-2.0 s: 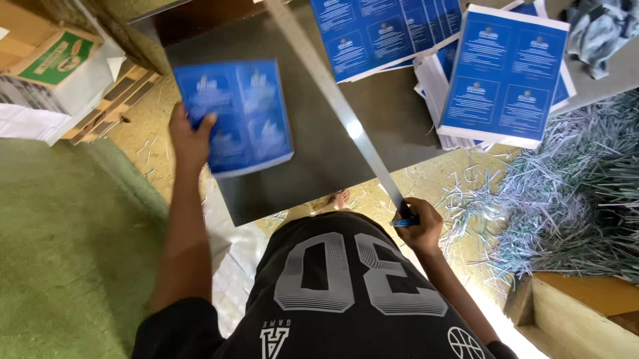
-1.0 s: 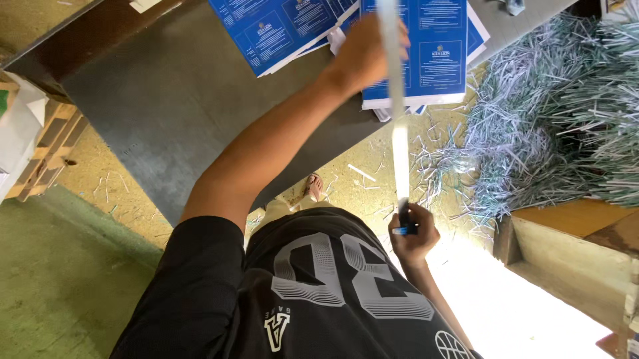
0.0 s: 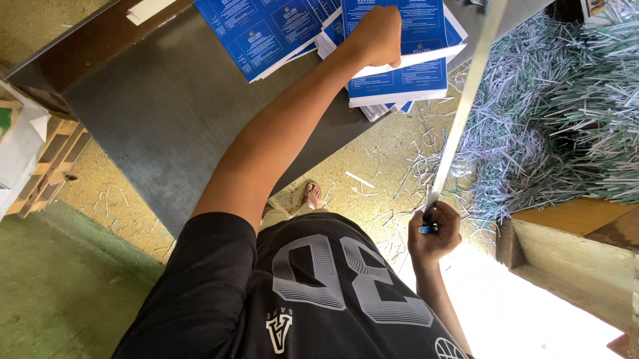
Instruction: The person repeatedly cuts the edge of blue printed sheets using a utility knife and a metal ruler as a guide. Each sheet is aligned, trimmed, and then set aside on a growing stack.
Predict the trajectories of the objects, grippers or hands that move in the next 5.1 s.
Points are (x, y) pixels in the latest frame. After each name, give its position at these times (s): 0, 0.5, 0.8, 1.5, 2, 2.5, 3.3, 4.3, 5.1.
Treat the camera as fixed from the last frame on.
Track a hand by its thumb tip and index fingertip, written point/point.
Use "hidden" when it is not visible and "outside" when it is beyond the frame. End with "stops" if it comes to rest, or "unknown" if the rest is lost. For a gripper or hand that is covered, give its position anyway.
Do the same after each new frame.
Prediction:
long metal ruler: (466, 102) (472, 101) (476, 97) (362, 88) (234, 123) (247, 134) (254, 139) stops
blue utility knife: (427, 229) (430, 233) (429, 235) (389, 216) (331, 202) (326, 201) (309, 187) (308, 181) (308, 181)
blue printed sheet: (397, 22) (398, 18) (398, 15) (257, 107) (212, 151) (211, 156) (217, 155) stops
left hand: (397, 63)/(386, 59) (399, 63)/(390, 55) (397, 64)/(384, 52) (245, 148)/(238, 151) (229, 151)/(212, 122) (237, 138)/(217, 121) (254, 138)/(219, 111) stops
right hand: (423, 210)/(433, 206) (426, 214)/(436, 210) (425, 215)/(435, 211) (376, 201)/(383, 187) (328, 191)/(321, 179) (315, 197)/(321, 188) (298, 186)/(302, 187) (295, 183)/(297, 192) (294, 184)/(298, 192)

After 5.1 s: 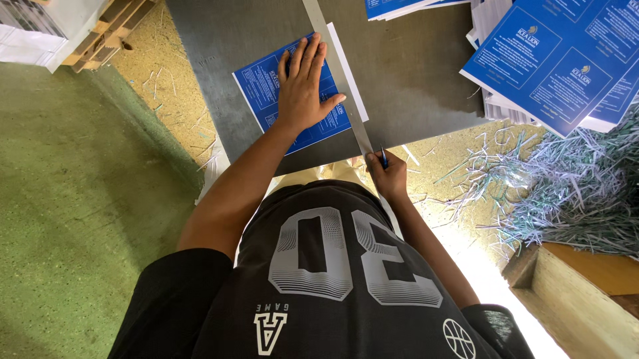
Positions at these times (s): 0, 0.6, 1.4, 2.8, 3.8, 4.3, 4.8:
long metal ruler: (346, 92) (349, 96) (347, 93) (354, 112) (352, 106) (354, 110) (339, 83)
blue utility knife: (384, 159) (383, 159) (385, 158) (333, 37) (365, 122) (382, 144) (384, 165)
white paper strip: hidden hidden hidden hidden (346, 66) (360, 86) hidden
left hand: (348, 92)/(324, 44) (348, 94)/(324, 44) (348, 95)/(325, 43) (357, 115)/(329, 41) (358, 116)/(325, 42) (357, 116)/(324, 42) (343, 103)/(314, 46)
right hand: (369, 156)/(368, 165) (369, 156)/(369, 165) (369, 155)/(369, 166) (340, 46)/(332, 35) (368, 129)/(364, 117) (385, 155)/(386, 147) (362, 178)/(387, 159)

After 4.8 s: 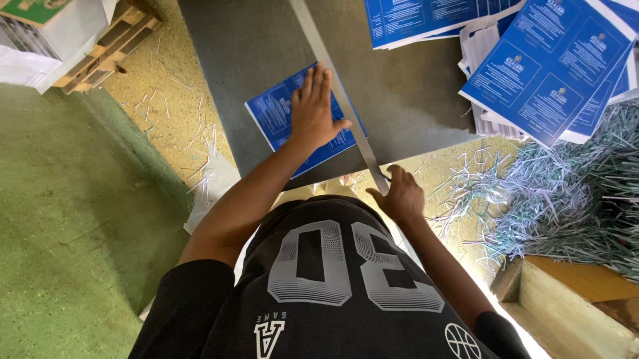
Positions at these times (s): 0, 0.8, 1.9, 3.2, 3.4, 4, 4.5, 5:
long metal ruler: (344, 105) (396, 82) (533, 110) (588, 124) (581, 115) (521, 90) (391, 96) (358, 101)
blue utility knife: (387, 179) (433, 210) (482, 251) (498, 249) (498, 243) (478, 221) (429, 201) (402, 194)
blue printed sheet: (306, 120) (269, 73) outside (470, 16) stops
blue printed sheet: (547, 62) (547, 62) (547, 62) (558, 54) (567, 56) (332, 115) (318, 117) (319, 115)
left hand: (350, 122)/(327, 70) (255, 79)/(237, 67) (446, 15)/outside (513, 101)/(512, 99) (524, 108)/(517, 100) (302, 132)/(299, 134) (348, 115)/(344, 84) (354, 109)/(341, 80)
right hand: (367, 191)/(390, 173) (426, 202)/(438, 186) (472, 240)/(497, 233) (493, 237)/(520, 226) (491, 230)/(520, 220) (468, 206)/(484, 196) (415, 193)/(424, 180) (389, 191)/(399, 184)

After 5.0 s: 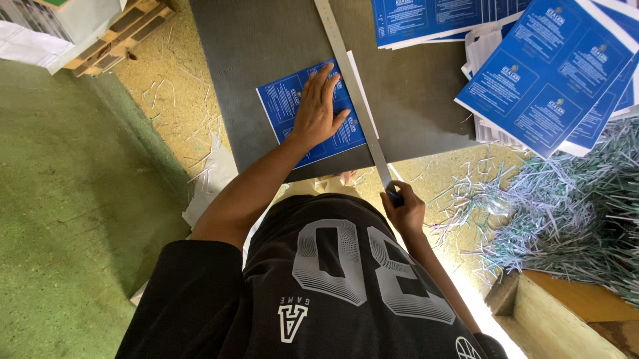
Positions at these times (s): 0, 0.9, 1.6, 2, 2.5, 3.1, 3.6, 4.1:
long metal ruler: (356, 100) (352, 103) (356, 104) stops
blue utility knife: (395, 196) (388, 175) stops
left hand: (351, 108)/(339, 77) (351, 105)/(344, 75) (359, 112)/(346, 69) (358, 112)/(343, 68) (359, 112)/(345, 68) (359, 113)/(345, 68) (359, 112)/(346, 68) (360, 117)/(346, 67)
right hand: (382, 193)/(392, 186) (379, 172)/(380, 178) (378, 172)/(377, 175) stops

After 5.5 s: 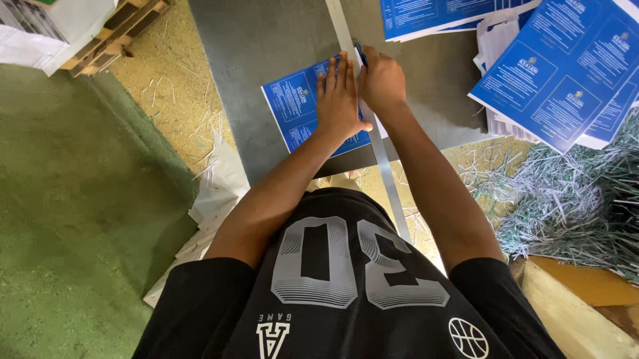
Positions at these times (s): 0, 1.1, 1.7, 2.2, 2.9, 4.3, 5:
long metal ruler: (372, 125) (371, 125) (371, 124) (363, 91) (413, 91) (631, 138) (549, 141)
blue utility knife: (361, 56) (381, 134) (391, 169) (390, 192) (436, 215) (510, 257) (492, 244)
blue printed sheet: (319, 110) (319, 110) (319, 110) (315, 113) (268, 105) (474, 3) (474, 3)
blue printed sheet: (555, 64) (555, 64) (555, 64) (555, 64) (555, 64) (574, 57) (457, 107)
white paper strip: hidden (370, 87) (382, 104) hidden hidden hidden hidden
left hand: (374, 128)/(350, 60) (375, 128)/(350, 59) (372, 127)/(350, 60) (354, 116)/(336, 54) (237, 104)/(224, 92) (480, 121)/(545, 80) (415, 106)/(398, 113)
right hand: (369, 66)/(362, 52) (390, 147)/(385, 136) (398, 170)/(391, 147) (394, 186)/(396, 178) (435, 200)/(441, 189) (511, 238)/(531, 236) (478, 232)/(474, 226)

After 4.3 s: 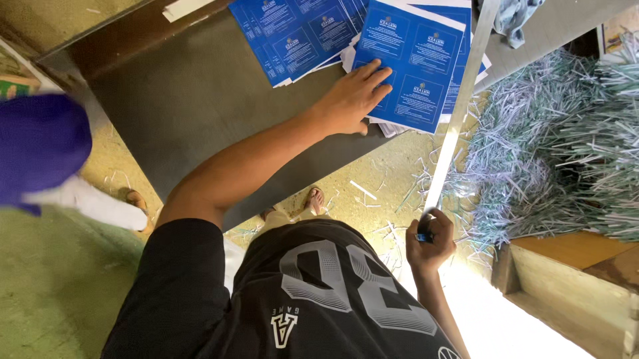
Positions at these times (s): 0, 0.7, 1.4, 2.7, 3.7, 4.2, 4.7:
long metal ruler: (459, 110) (402, 130) (287, 129) (276, 144) stops
blue utility knife: (423, 236) (398, 228) (359, 213) (318, 195) stops
blue printed sheet: (407, 66) (327, 125) (249, 164) (245, 158) stops
left hand: (364, 131)/(390, 87) (290, 133)/(278, 142) (279, 163)/(263, 131) (285, 150)/(255, 114) stops
right hand: (419, 219)/(430, 212) (384, 221)/(380, 218) (348, 208)/(344, 216) (306, 193)/(308, 202) stops

